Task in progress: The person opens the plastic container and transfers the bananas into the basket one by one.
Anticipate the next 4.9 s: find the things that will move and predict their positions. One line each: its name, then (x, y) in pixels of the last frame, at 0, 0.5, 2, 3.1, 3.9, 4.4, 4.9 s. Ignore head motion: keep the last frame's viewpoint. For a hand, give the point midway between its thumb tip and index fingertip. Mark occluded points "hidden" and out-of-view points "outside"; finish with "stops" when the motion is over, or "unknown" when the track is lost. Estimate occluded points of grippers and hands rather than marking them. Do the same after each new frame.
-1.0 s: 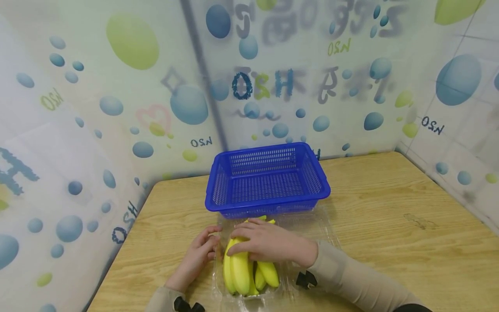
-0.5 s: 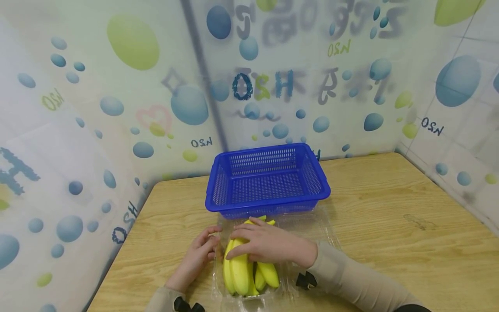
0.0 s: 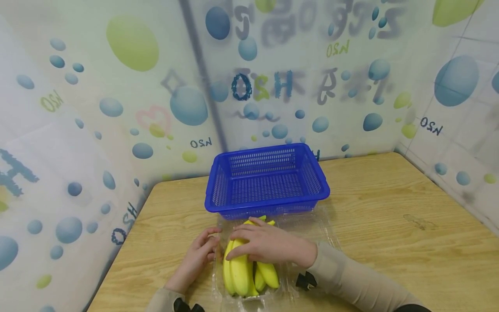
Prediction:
yellow banana: (239, 258) (240, 258) (241, 255) (241, 252) (242, 250) (243, 246) (245, 242)
right hand: (234, 258) (234, 259) (236, 254) (237, 251) (238, 249) unknown

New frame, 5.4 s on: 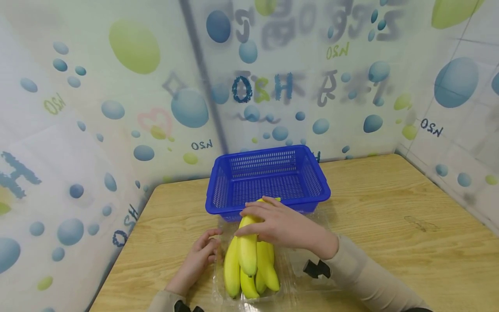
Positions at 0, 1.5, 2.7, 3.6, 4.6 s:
yellow banana: (247, 238) (247, 226) (248, 215) (245, 210) (244, 188)
right hand: (245, 236) (244, 226) (245, 217) (242, 211) (241, 190)

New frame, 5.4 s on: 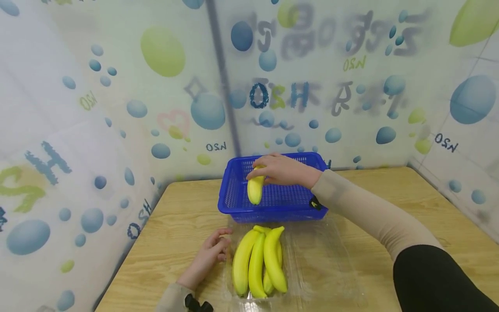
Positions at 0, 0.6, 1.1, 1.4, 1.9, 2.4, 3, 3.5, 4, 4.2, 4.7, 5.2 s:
yellow banana: (256, 183) (251, 177) (250, 174) (250, 174) (249, 177) (249, 178) (246, 182) (248, 187) (248, 191) (247, 192) (245, 190) (246, 188)
right hand: (252, 182) (247, 178) (245, 177) (245, 177) (244, 180) (244, 180) (242, 185) (243, 190) (242, 194) (241, 193) (246, 188) (249, 188)

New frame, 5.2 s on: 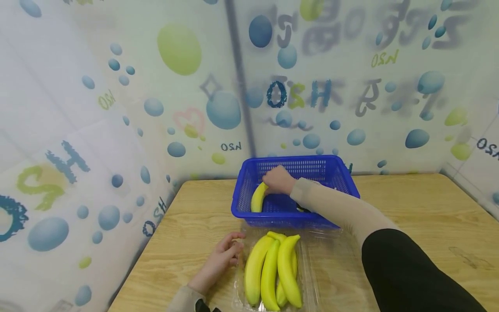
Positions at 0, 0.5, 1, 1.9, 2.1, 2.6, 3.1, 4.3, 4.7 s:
right hand: (264, 190) (263, 181) (262, 174) (267, 236) (271, 253) (279, 274) (280, 279) (277, 274) (275, 270)

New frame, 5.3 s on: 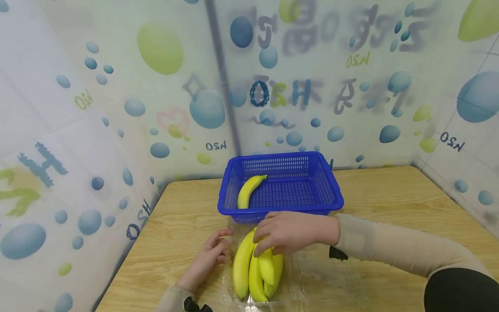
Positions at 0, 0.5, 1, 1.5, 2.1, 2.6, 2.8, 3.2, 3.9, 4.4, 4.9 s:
yellow banana: (265, 256) (265, 247) (264, 240) (264, 231) (264, 221) (263, 211) (262, 206) (262, 200) (261, 193) (260, 192) (259, 189)
right hand: (260, 256) (260, 247) (259, 238) (258, 229) (258, 221) (259, 211) (258, 207) (258, 201) (256, 195) (255, 193) (254, 191)

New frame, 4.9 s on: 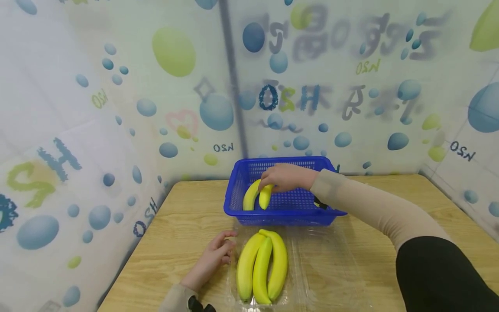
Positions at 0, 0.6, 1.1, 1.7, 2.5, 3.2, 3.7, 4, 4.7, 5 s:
yellow banana: (266, 192) (266, 194) (264, 196) (263, 200) (263, 203) (262, 201) stops
right hand: (261, 193) (259, 196) (258, 198) (258, 203) (255, 206) (265, 200) (264, 209) (265, 204) (264, 194) (259, 204)

